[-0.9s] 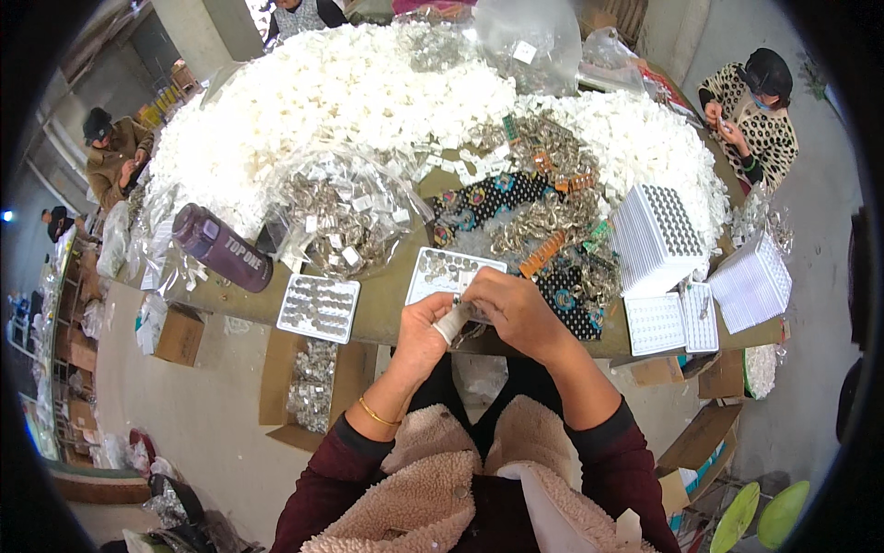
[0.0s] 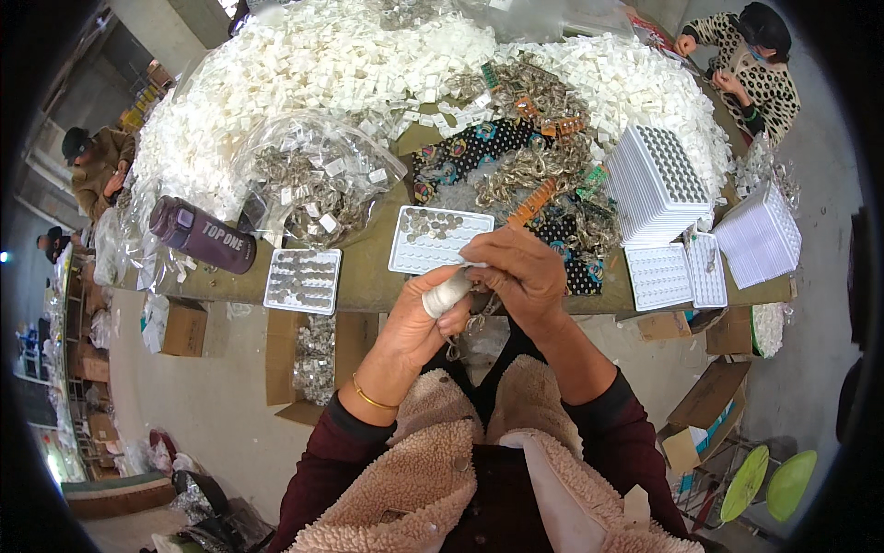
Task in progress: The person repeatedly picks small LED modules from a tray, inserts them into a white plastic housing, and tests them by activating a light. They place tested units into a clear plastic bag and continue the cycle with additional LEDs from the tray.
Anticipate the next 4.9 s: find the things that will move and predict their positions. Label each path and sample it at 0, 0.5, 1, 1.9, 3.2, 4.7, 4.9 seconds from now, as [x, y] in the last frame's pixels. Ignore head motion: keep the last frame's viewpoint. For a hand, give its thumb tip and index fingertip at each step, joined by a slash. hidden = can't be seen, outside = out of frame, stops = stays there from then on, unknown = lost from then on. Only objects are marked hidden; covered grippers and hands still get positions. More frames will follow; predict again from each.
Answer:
white LED keychain light with metal clasp: [464, 293] [467, 309] [474, 292] [451, 290] [468, 285] [482, 292] [482, 291]
left hand: [456, 274]/[470, 274] [452, 273]/[466, 283] [453, 283]/[470, 271] [439, 281]/[451, 274] [467, 280]/[474, 269] [468, 274]/[482, 287] [467, 277]/[479, 288]
right hand: [468, 275]/[469, 252] [464, 281]/[468, 263] [504, 289]/[511, 275] [517, 319]/[524, 303] [526, 255]/[521, 243] [501, 274]/[503, 269] [498, 280]/[502, 275]

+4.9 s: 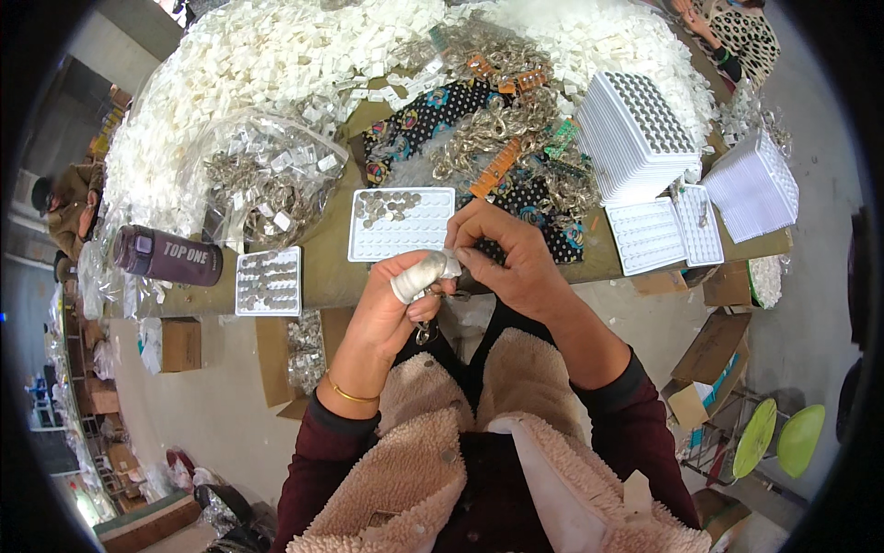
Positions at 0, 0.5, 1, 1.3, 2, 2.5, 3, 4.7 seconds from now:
white LED keychain light with metal clasp: [447, 272] [445, 272] [396, 266] [249, 193] hidden hidden hidden hidden
green LED circuit strip with metal clasps: [569, 177] [569, 177] [569, 177] [569, 177] [569, 177] hidden hidden [522, 197]
left hand: [429, 259]/[445, 269] [433, 263]/[446, 267] [370, 236]/[411, 255] [245, 184]/[257, 174] [239, 174]/[236, 151] [388, 156]/[404, 132] [384, 114]/[393, 102] [490, 194]/[493, 184]
right hand: [463, 258]/[466, 253] [461, 257]/[466, 255] [507, 224]/[503, 219] [498, 230]/[493, 226] [525, 218]/[523, 212] [525, 198]/[529, 191] [549, 179]/[553, 151] [522, 191]/[518, 178]

